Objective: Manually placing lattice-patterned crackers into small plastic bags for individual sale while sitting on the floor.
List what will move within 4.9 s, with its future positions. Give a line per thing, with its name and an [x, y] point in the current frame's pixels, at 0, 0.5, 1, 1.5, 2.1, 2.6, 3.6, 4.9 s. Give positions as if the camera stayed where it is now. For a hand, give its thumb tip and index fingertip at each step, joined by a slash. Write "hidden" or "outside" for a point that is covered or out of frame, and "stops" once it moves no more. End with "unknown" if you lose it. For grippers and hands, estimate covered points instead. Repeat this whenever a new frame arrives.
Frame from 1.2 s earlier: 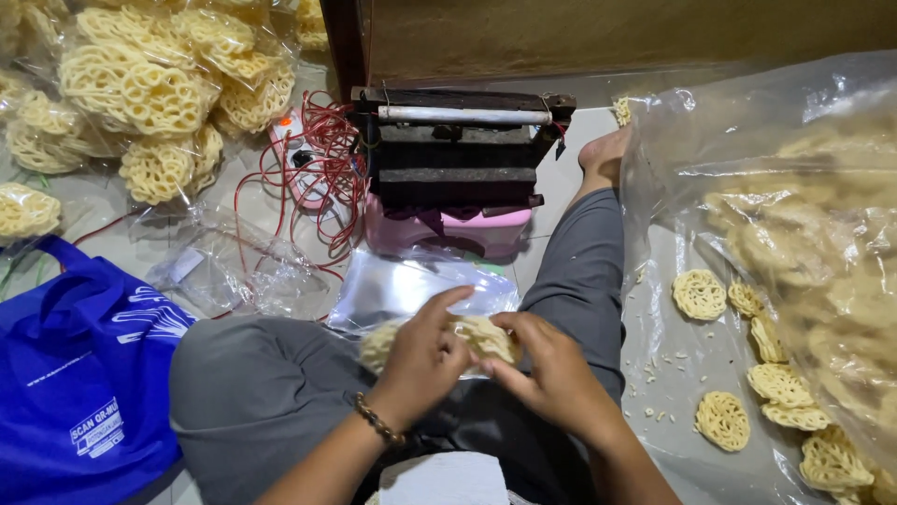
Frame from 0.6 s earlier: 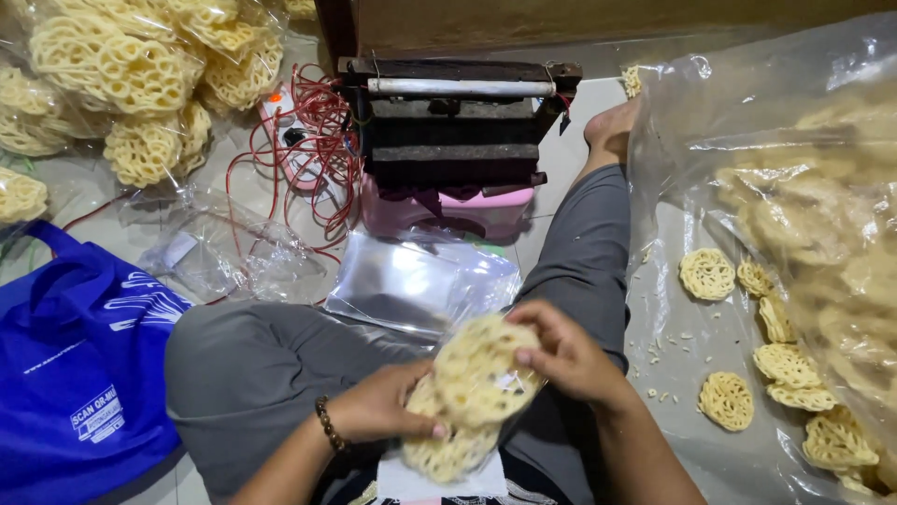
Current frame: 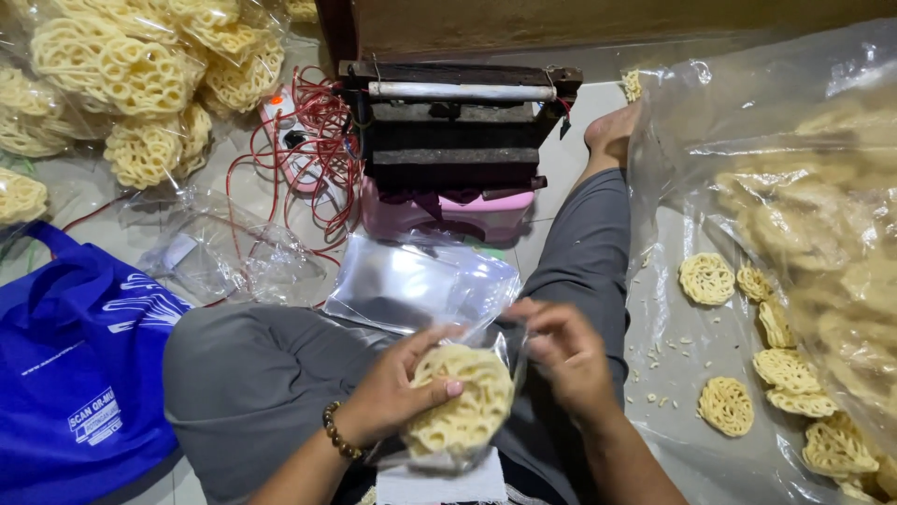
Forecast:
small plastic bag filled with crackers: [457, 400] [455, 367] [459, 332] [484, 236] [482, 173] [477, 181] [437, 350] hidden
bunch of loose lattice crackers: [802, 393] [802, 393] [802, 393] [802, 393] [802, 393] [802, 393] [802, 393] [822, 423]
left hand: [461, 387]/[465, 328] [422, 324]/[431, 303] [397, 300]/[412, 284] [429, 211]/[431, 208] [427, 105]/[430, 109] [430, 120]/[434, 124] [422, 339]/[417, 312] [459, 295]/[448, 264]
right hand: [530, 349]/[533, 336] [533, 328]/[529, 317] [553, 319]/[534, 314] [546, 222]/[541, 219] [540, 113]/[538, 111] [547, 137]/[541, 134] [465, 383]/[482, 319] outside

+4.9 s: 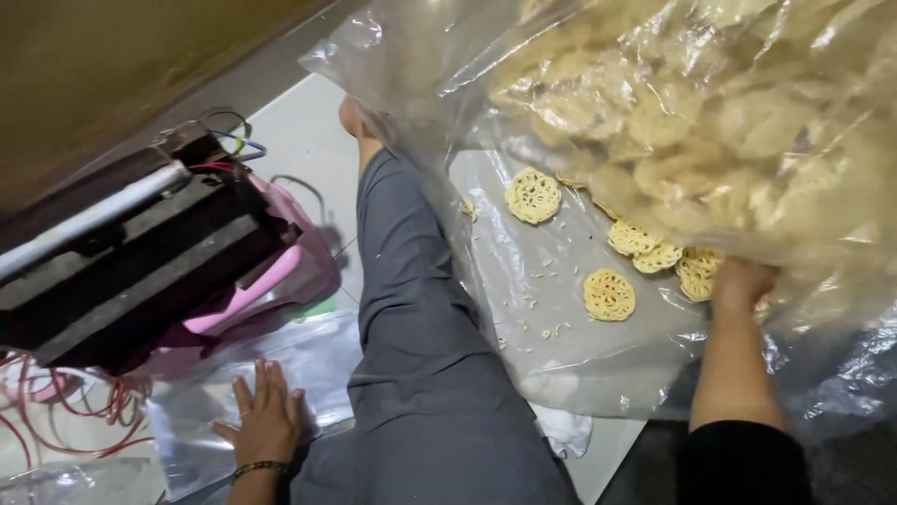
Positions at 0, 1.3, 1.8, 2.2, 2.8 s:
empty small clear plastic bag: [259, 393] [278, 389] [306, 405] [433, 432] [450, 441]
bunch of loose lattice crackers: [687, 264] [595, 270] [601, 271] [586, 268] [586, 268]
left hand: [300, 390]/[273, 363] [334, 420]/[326, 393] [316, 463]/[317, 435] [439, 462]/[440, 424] [409, 426]/[376, 379]
right hand: [741, 241]/[764, 246] [605, 241]/[604, 230] [664, 249]/[708, 241] [602, 325]/[605, 310] [522, 378]/[524, 376]

